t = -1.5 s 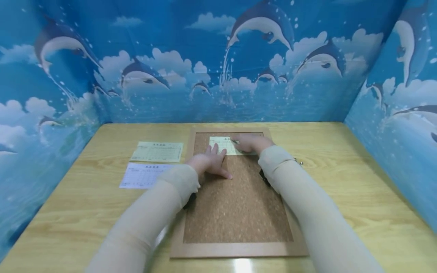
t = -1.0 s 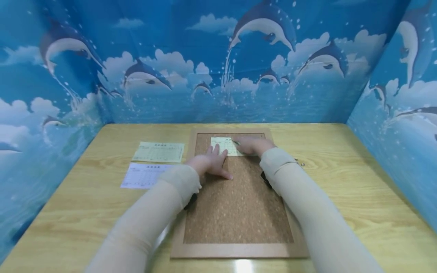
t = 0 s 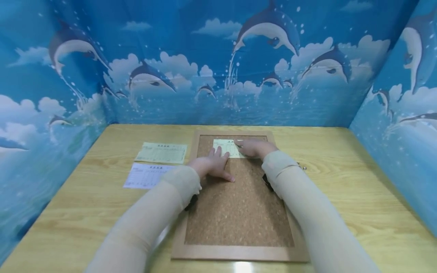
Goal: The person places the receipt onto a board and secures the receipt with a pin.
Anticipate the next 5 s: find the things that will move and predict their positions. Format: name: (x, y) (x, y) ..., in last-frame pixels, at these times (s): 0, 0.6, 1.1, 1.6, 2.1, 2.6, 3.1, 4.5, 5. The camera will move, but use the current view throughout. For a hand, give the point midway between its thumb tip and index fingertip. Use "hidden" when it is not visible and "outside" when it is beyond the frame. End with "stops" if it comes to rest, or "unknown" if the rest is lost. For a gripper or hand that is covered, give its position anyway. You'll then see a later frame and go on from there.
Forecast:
left hand: (231, 165) (227, 167) (225, 169) (222, 171) (208, 174) (195, 174) (177, 174) (135, 172) (135, 173)

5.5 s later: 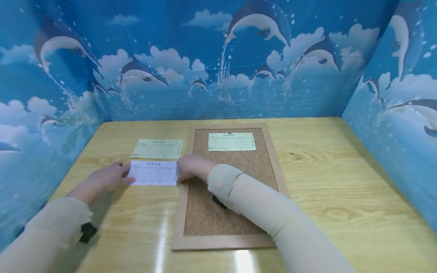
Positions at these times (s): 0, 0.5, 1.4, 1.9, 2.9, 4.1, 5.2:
white paper receipt: (153, 173) (153, 173) (151, 172) (148, 169) (156, 165) (173, 165) (194, 160)
left hand: (132, 172) (132, 173) (125, 174) (123, 175) (129, 172) (145, 170) (166, 164)
right hand: (179, 179) (180, 180) (181, 180) (179, 171) (182, 164) (198, 162) (217, 158)

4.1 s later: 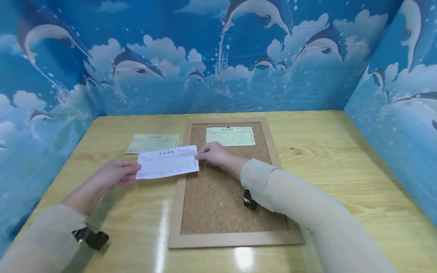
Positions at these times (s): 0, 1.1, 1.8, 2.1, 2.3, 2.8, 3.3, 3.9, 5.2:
white paper receipt: (168, 162) (189, 157) (205, 156) (211, 156) (214, 155) (221, 157) (223, 157) (228, 159) (230, 163)
left hand: (140, 167) (162, 161) (178, 160) (184, 159) (187, 160) (194, 161) (196, 161) (201, 164) (219, 179)
right hand: (195, 158) (214, 154) (230, 153) (236, 153) (238, 154) (243, 154) (246, 153) (252, 157) unknown

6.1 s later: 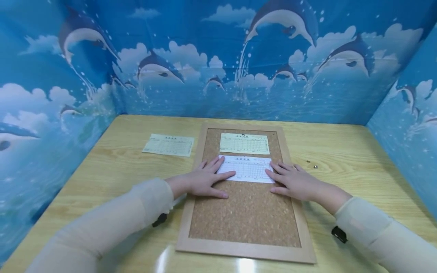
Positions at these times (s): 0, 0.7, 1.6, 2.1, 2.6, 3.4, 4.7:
metal thumbtack: (315, 167) (315, 167) (315, 167) (315, 167) (315, 167) (314, 166) (300, 165)
right hand: (268, 180) (284, 173) (316, 167) (320, 166) (317, 164) (315, 167) (301, 161)

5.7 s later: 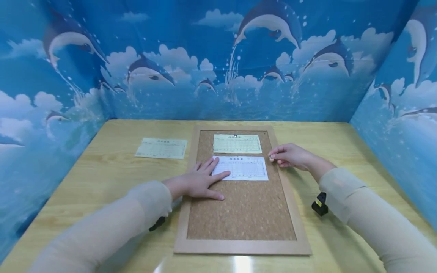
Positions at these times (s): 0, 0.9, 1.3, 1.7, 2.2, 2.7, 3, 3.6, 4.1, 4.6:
metal thumbtack: (271, 159) (259, 156) (253, 156) (248, 154) (245, 154) (243, 154) (242, 154) (239, 154) stops
right hand: (271, 157) (259, 155) (254, 155) (248, 154) (245, 153) (243, 153) (242, 154) (240, 153) stops

